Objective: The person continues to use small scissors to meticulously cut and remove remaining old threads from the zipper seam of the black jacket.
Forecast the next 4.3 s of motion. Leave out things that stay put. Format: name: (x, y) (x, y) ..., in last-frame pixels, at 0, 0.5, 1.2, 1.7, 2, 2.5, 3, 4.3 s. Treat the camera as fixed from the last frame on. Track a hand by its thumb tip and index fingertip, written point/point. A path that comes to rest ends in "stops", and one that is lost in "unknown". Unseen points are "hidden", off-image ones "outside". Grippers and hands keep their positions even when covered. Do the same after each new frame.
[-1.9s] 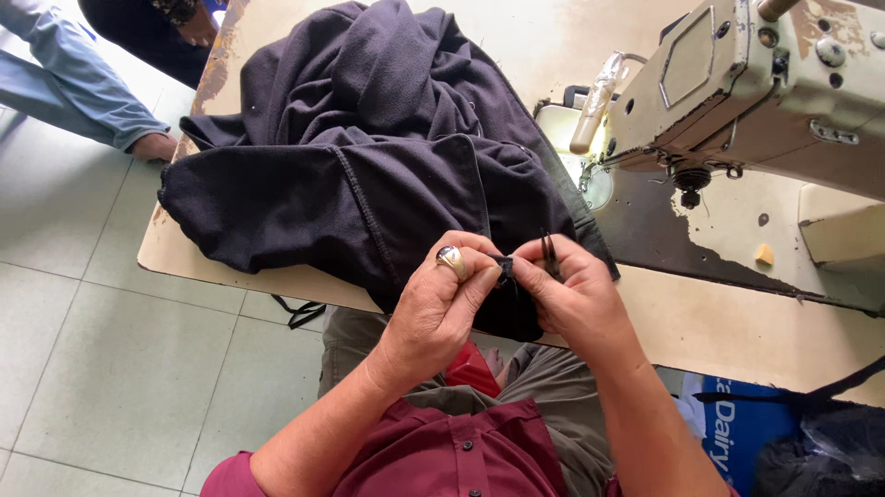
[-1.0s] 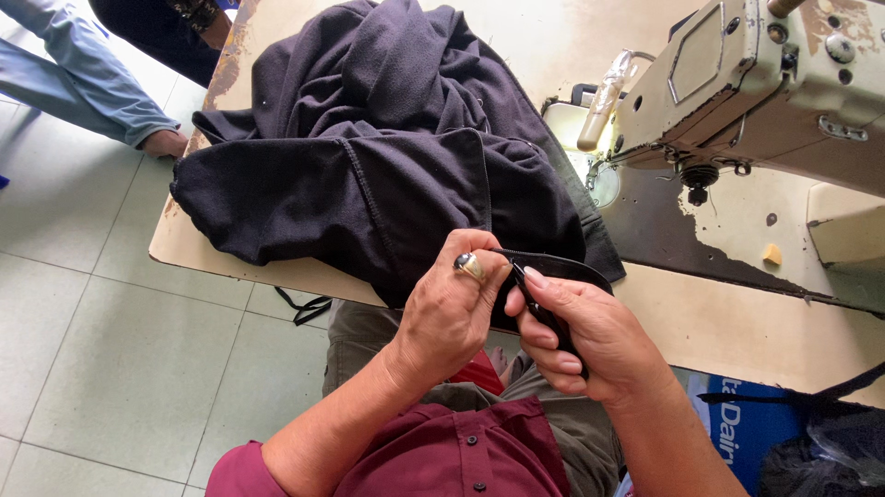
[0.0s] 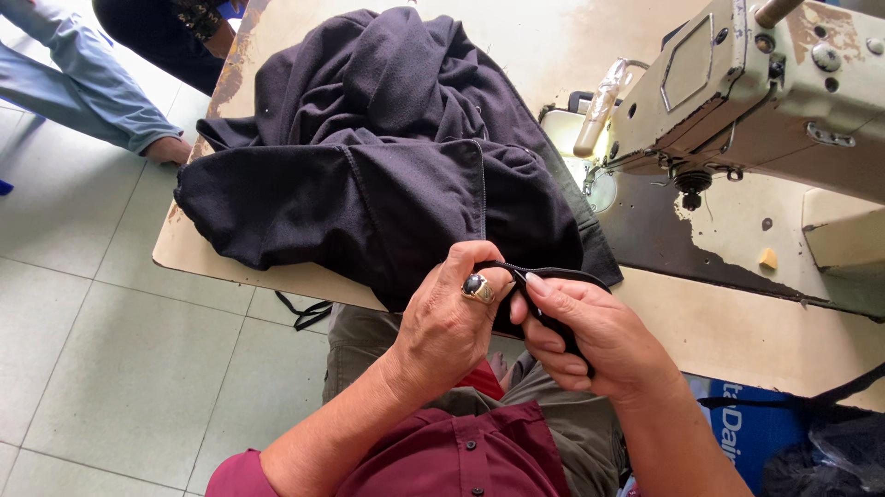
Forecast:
small black scissors: (550, 318) (545, 318) (543, 322) (560, 280) (566, 261) (573, 279) (519, 260) (521, 310)
left hand: (507, 290)/(508, 291) (493, 274)/(498, 285) (500, 287)/(500, 289) (498, 276)/(496, 293) (491, 282)/(497, 297) (494, 273)/(492, 273) (486, 278)/(491, 286) (495, 283)/(498, 289)
right hand: (537, 284)/(519, 321) (536, 284)/(514, 324) (525, 281)/(510, 316) (519, 290)/(523, 295) (531, 267)/(534, 289) (530, 283)/(526, 287) (490, 263)/(485, 264) (515, 285)/(501, 317)

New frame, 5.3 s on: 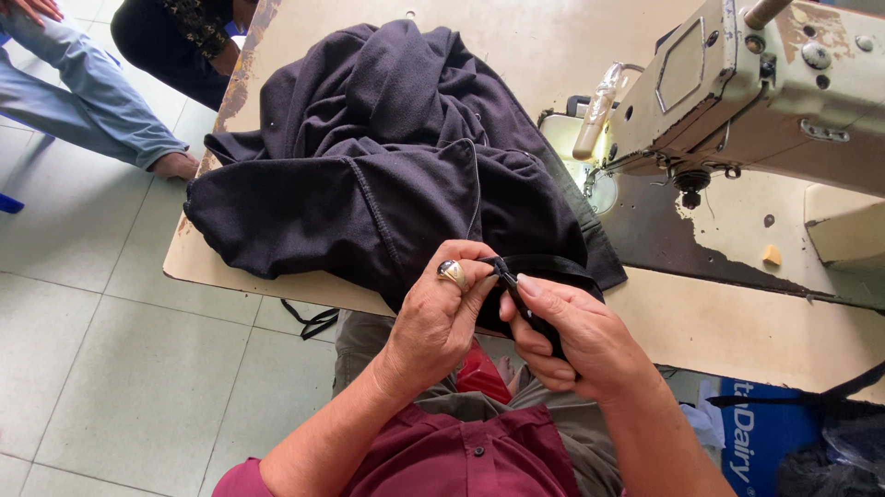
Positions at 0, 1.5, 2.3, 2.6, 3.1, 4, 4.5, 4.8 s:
small black scissors: (534, 316) (525, 322) (585, 278) (594, 277) (589, 269) (581, 256) stops
left hand: (492, 281)/(498, 287) (487, 287)/(486, 286) (474, 290)/(443, 248) (493, 253)/(490, 249) (438, 251)/(438, 257) (424, 225)/(429, 213) (441, 255)/(453, 263) (433, 244)/(433, 225)
right hand: (526, 284)/(506, 317) (529, 295)/(518, 304) (542, 280)/(545, 272) (538, 283)/(551, 237) (549, 221)/(552, 232) (541, 250)/(543, 233) (499, 267)/(497, 281) (534, 260)/(525, 256)

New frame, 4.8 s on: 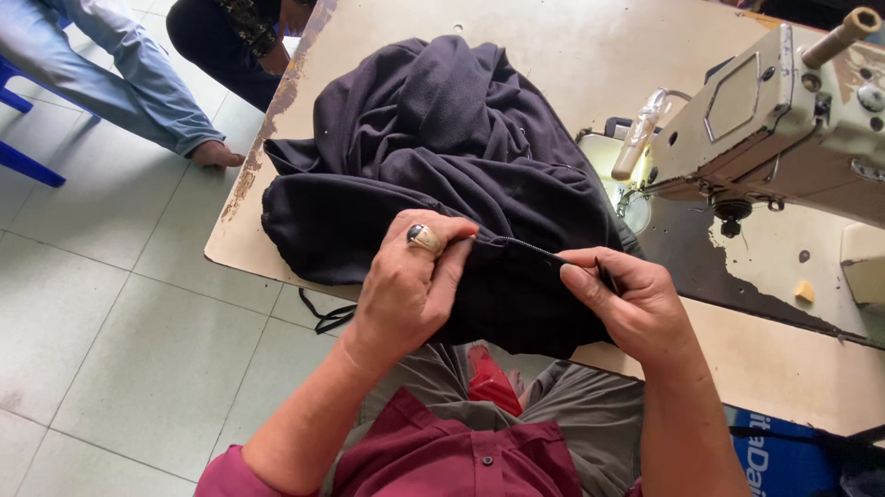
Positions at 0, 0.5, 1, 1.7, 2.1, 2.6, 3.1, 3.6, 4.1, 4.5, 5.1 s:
small black scissors: (608, 280) (608, 280) (605, 253) (555, 271) (567, 278) (544, 267) (583, 279) (598, 277) (599, 282) (616, 261) (556, 271)
left hand: (476, 255)/(478, 237) (497, 271)/(498, 255) (511, 265)/(514, 253) (518, 281)/(528, 263) (506, 264)/(516, 258) (516, 271)/(522, 261) (505, 262)/(510, 254) (518, 267)/(516, 245) (511, 257)/(515, 255) (521, 262)/(525, 260) (528, 275)/(531, 268)
right hand: (568, 279)/(558, 274) (566, 278)/(559, 275) (593, 273)/(617, 225) (544, 277)/(553, 264) (544, 282)/(555, 261) (536, 273)/(544, 264) (529, 287)/(533, 269) (553, 272)/(548, 280) (552, 270)/(545, 276) (566, 276)/(589, 231) (550, 277)/(556, 256)

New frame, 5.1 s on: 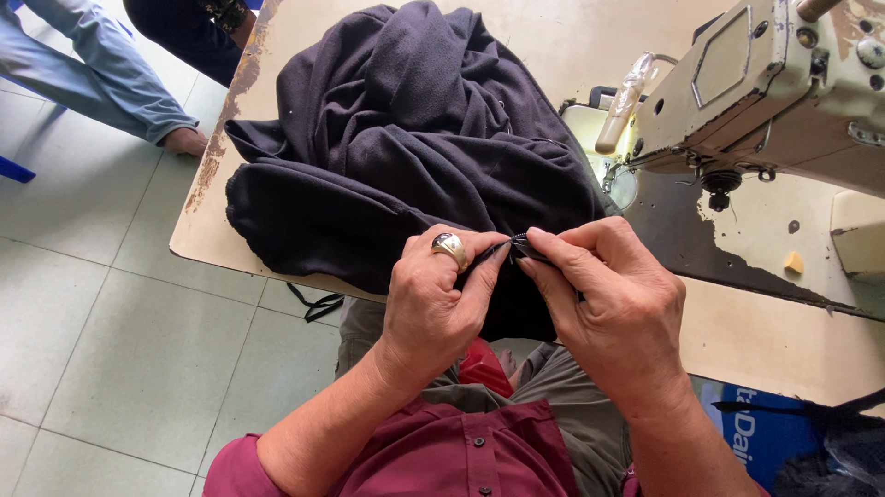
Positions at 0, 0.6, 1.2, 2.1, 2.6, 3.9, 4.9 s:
small black scissors: (534, 253) (531, 255) (597, 259) (576, 261) (543, 267) (584, 265) (551, 294)
left hand: (504, 258)/(507, 250) (508, 265)/(511, 255) (493, 260)/(498, 257) (494, 250)/(503, 245) (500, 262)/(507, 251) (495, 258)/(502, 248) (467, 251)/(491, 251)
right hand: (528, 260)/(532, 237) (529, 262)/(527, 242) (542, 254)/(548, 236) (529, 262)/(534, 235) (531, 276)/(537, 246) (530, 271)/(535, 232) (508, 283)/(506, 269)

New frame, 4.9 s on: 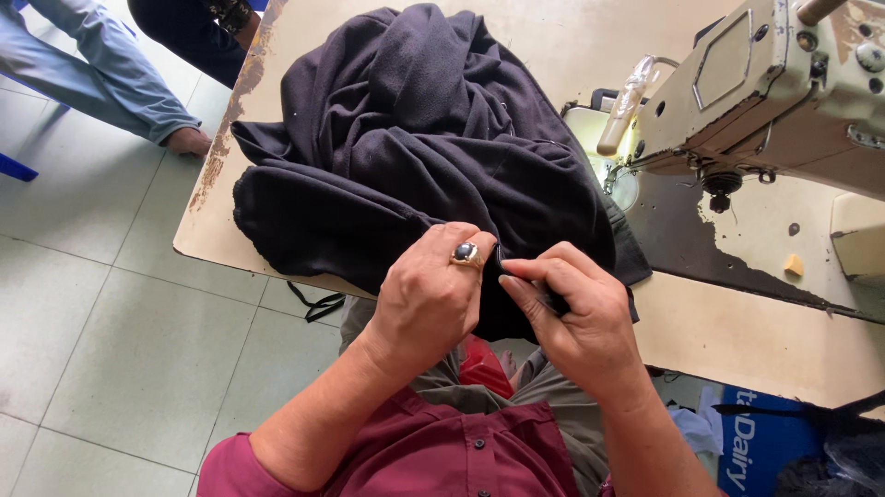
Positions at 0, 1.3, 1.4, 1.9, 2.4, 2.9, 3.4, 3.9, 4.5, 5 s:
small black scissors: (550, 295) (541, 280) (541, 279) (534, 278) (554, 282) (565, 272) (557, 292) (548, 269) (556, 283) (546, 280)
left hand: (468, 252)/(491, 253) (509, 278)/(518, 277) (512, 278)/(519, 278) (504, 285)/(521, 276) (504, 276)/(509, 271) (496, 270)/(505, 276) (489, 260)/(504, 256) (514, 280)/(521, 281) (522, 278)/(531, 283) (522, 280)/(525, 287)
right hand: (508, 285)/(505, 271) (536, 288)/(543, 265) (535, 288)/(542, 264) (544, 276)/(540, 269) (535, 287)/(540, 265) (522, 262)/(518, 269) (519, 278)/(514, 277) (520, 271)/(509, 264) (555, 296)/(558, 262) (542, 291)/(543, 271)

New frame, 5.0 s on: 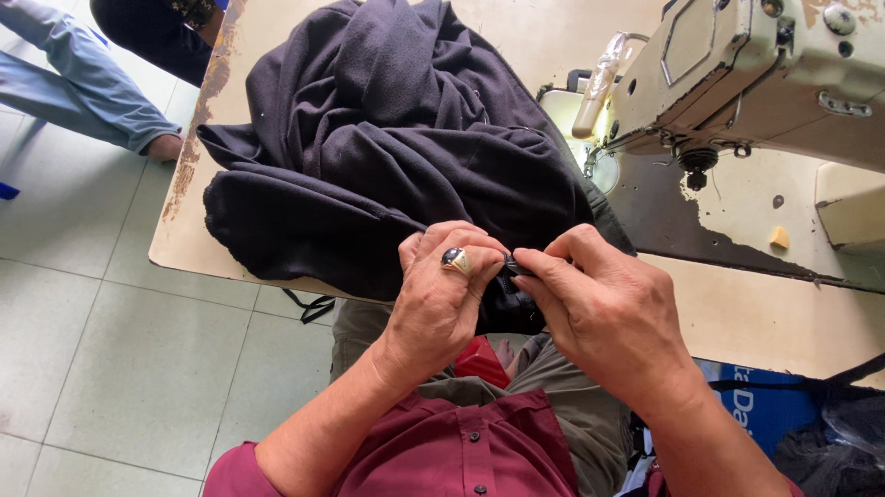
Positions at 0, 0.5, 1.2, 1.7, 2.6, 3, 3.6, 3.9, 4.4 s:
small black scissors: (523, 268) (585, 258) (562, 256) (572, 270) (571, 322) (535, 309) stops
left hand: (498, 270)/(502, 276) (483, 266)/(493, 264) (479, 267)/(490, 257) (485, 269)/(493, 263) (500, 259)/(500, 252) (499, 268)/(501, 260) (495, 268)/(498, 261) (495, 266)/(497, 261) (496, 270)/(501, 268)
right hand: (520, 280)/(520, 259) (532, 269)/(528, 224) (506, 254)/(507, 238) (526, 255)/(516, 261) (570, 279)/(540, 272) (531, 271)/(505, 290) stops

